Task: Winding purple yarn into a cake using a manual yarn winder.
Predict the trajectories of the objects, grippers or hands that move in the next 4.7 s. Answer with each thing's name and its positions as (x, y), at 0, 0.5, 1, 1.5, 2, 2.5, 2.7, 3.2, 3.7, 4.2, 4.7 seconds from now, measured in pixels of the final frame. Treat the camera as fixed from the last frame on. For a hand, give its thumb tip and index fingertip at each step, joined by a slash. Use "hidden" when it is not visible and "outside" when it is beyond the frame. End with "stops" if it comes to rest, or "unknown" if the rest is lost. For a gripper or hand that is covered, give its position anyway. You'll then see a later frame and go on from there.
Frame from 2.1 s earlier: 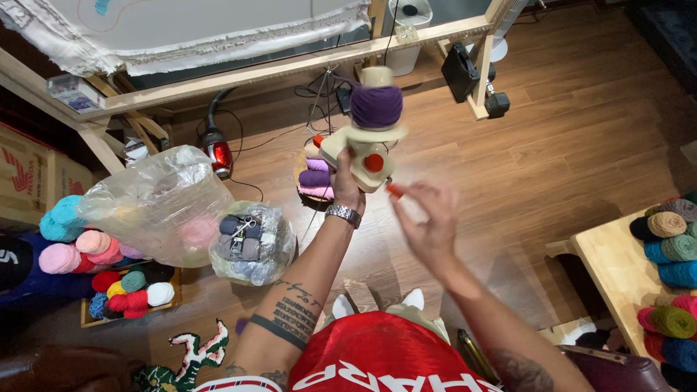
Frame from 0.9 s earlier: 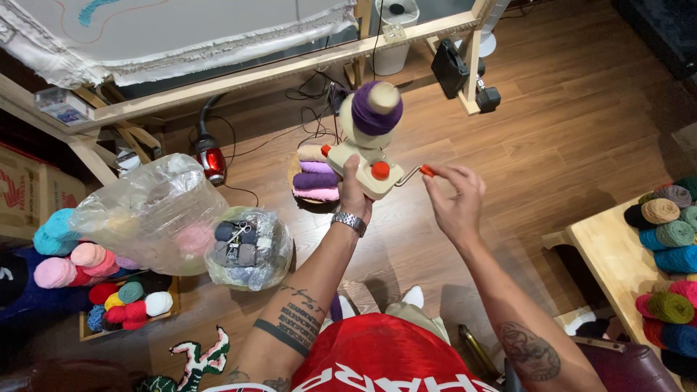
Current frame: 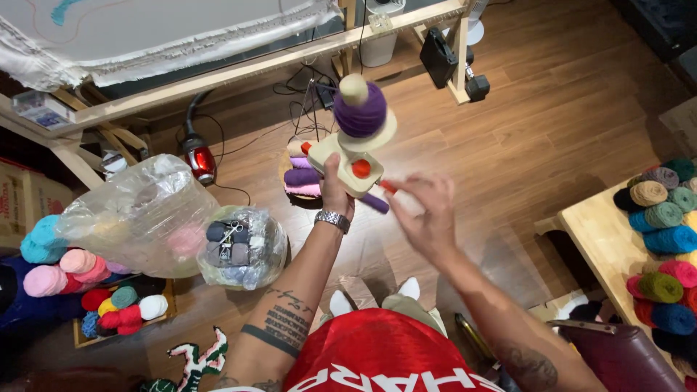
cream manual yarn winder with purple yarn cake: (355, 146) (344, 150) (331, 145) (333, 148) (339, 156) (357, 150) (343, 148) (327, 153) (333, 160) (334, 155) (337, 150)
small purple yarn skein: (374, 203) (418, 152) (440, 198) (427, 286) hidden hidden hidden hidden hidden (376, 298) (354, 256)
left hand: (337, 153)/(342, 152) (336, 162)/(341, 156) (310, 155)/(322, 152) (316, 157)/(326, 155) (326, 170)/(337, 166) (340, 155)/(346, 154) (336, 155)/(344, 155) (315, 160)/(322, 160) (322, 172)/(331, 170) (320, 161)/(325, 159) (324, 166)/(337, 159)
right hand: (385, 197)/(388, 184) (408, 180)/(410, 168) (359, 217)/(359, 206) (363, 205)/(363, 194) (396, 191)/(397, 181) (382, 203)/(387, 192) (365, 219)/(368, 206) (350, 225)/(349, 213) (383, 203)/(383, 194) (364, 204)/(367, 193) (375, 218)/(373, 207)

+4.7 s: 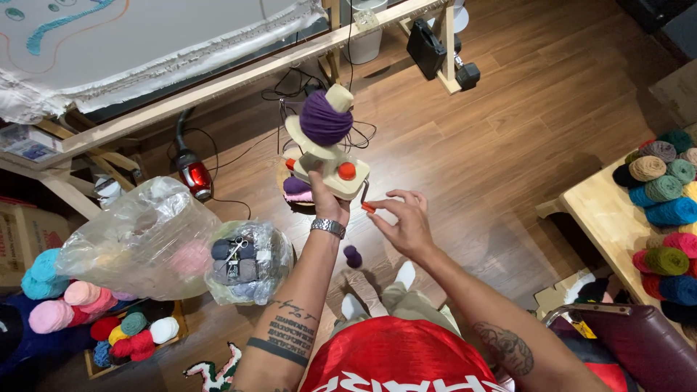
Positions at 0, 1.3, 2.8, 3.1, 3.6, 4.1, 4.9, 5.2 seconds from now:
cream manual yarn winder with purple yarn cake: (326, 150) (371, 130) (335, 135) (326, 129) (314, 141) (319, 128) (343, 124) (344, 128)
small purple yarn skein: (353, 256) hidden (448, 236) (448, 231) (440, 169) (389, 116) hidden hidden
left hand: (315, 167)/(327, 158) (361, 144)/(361, 142) (331, 145)/(343, 139) (313, 140)/(321, 132) (303, 158)/(315, 146) (306, 141)/(317, 132) (335, 139)/(346, 130) (325, 138)/(339, 131)
right hand: (370, 216)/(368, 205) (435, 144)/(434, 131) (408, 148)/(407, 137) (374, 163)/(376, 150) (379, 163)/(378, 152) (357, 199)/(354, 188) (404, 141)/(405, 127) (381, 174)/(380, 165)

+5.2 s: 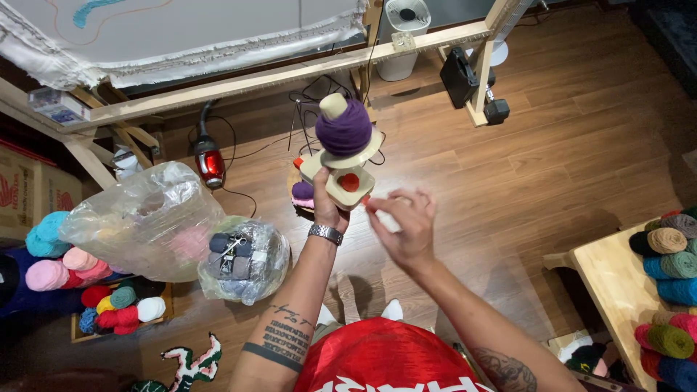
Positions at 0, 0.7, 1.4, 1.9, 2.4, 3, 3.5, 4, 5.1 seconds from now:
small purple yarn skein: hidden (376, 183) (359, 225) (360, 218) (364, 199) (380, 190) (367, 209) (355, 224) (430, 281)
left hand: (323, 164)/(339, 158) (322, 162)/(337, 156) (316, 160)/(337, 151) (323, 166)/(344, 161) (326, 169)/(337, 161) (313, 167)/(329, 159) (322, 178)/(335, 170) (307, 170)/(331, 160) (315, 171)/(329, 161)
right hand: (368, 213)/(368, 205) (391, 194)/(394, 186) (364, 223)/(362, 215) (388, 183)/(389, 177) (370, 223)/(369, 217) (354, 225)/(357, 217) (393, 186)/(396, 178) (356, 230)/(358, 222) (387, 183)/(393, 174)

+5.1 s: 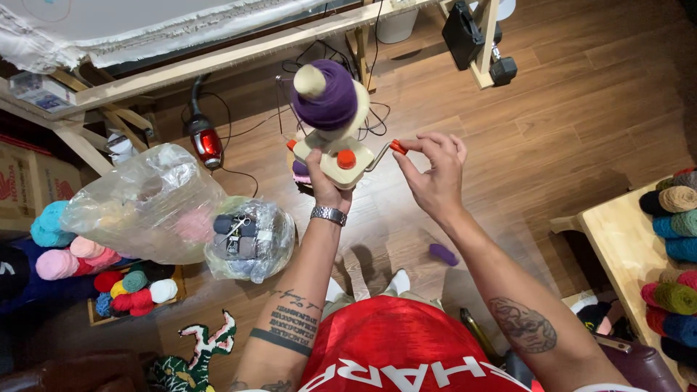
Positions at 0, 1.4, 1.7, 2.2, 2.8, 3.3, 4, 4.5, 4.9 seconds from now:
cream manual yarn winder with purple yarn cake: (330, 131) (331, 128) (324, 119) (314, 128) (308, 132) (313, 127) (315, 132) (323, 131) (323, 134)
small purple yarn skein: (443, 255) (295, 208) (290, 215) (290, 205) (291, 195) (292, 198) hidden hidden (364, 179)
left hand: (317, 145)/(331, 134) (319, 143)/(328, 134) (309, 131)/(320, 119) (307, 145)/(315, 130) (298, 145)/(307, 130) (300, 140)/(309, 128) (307, 145)/(313, 130) (311, 148)/(314, 135) (303, 151)/(321, 133)
right hand: (395, 155)/(400, 145) (395, 154)/(401, 145) (350, 203)/(358, 191) (382, 153)/(386, 143) (350, 201)/(353, 191) (360, 178)/(368, 166) (379, 152)/(385, 141) (350, 214)/(354, 203) (374, 171)/(381, 162)

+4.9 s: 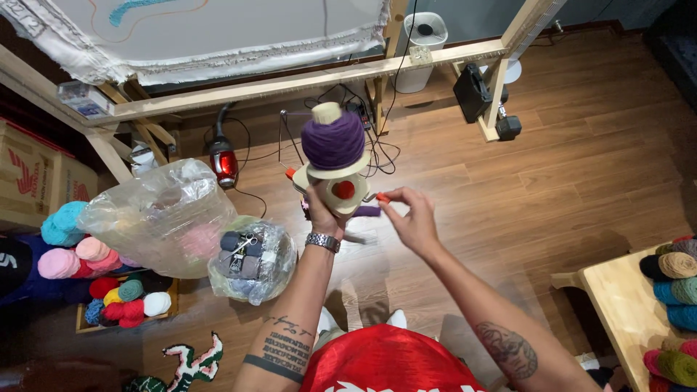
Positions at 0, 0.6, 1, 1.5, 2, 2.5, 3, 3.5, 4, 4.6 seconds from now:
cream manual yarn winder with purple yarn cake: (333, 167) (341, 154) (343, 160) (350, 156) (344, 154) (332, 144) (331, 147) (338, 159) (325, 159) (332, 157)
small purple yarn skein: (367, 211) (426, 266) (412, 296) (330, 279) (333, 257) (336, 237) (340, 246) (336, 260) (342, 223) (335, 254)
left hand: (314, 179)/(332, 165) (322, 163)/(334, 152) (331, 177)/(340, 166) (330, 167)/(342, 157) (328, 168)/(338, 158) (318, 157)/(340, 155) (316, 160)/(327, 154) (328, 166)/(335, 155) (317, 172)/(322, 162) (327, 164)/(336, 158)
right hand: (377, 205)/(384, 197) (355, 238)/(361, 226) (397, 189)/(405, 182) (357, 238)/(363, 229) (394, 184)/(403, 178) (367, 203)/(372, 198) (348, 231)/(354, 220) (387, 187)/(395, 181) (352, 231)/(356, 221) (385, 191)/(394, 183)

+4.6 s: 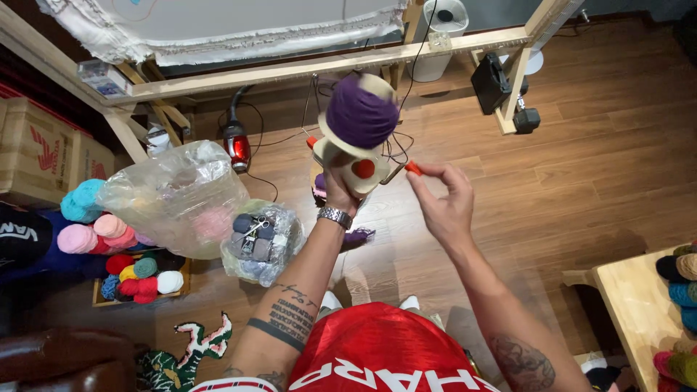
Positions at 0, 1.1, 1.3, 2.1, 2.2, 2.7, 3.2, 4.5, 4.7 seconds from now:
small purple yarn skein: (355, 238) (353, 223) (352, 221) hidden hidden hidden hidden (361, 227) (365, 227)
left hand: (348, 149)/(356, 143) (328, 149)/(336, 140) (336, 149)/(343, 145) (328, 160)/(338, 148) (330, 157)/(340, 148) (337, 156)/(342, 147) (334, 148)/(341, 141) (327, 161)/(338, 154) (328, 153)/(341, 148)
right hand: (407, 177)/(417, 169) (352, 222)/(360, 213) (378, 194)/(383, 189) (394, 176)/(400, 170) (399, 170)/(406, 165) (375, 206)/(379, 199) (376, 194)/(386, 186) (395, 176)/(404, 171) (357, 211)/(366, 204)

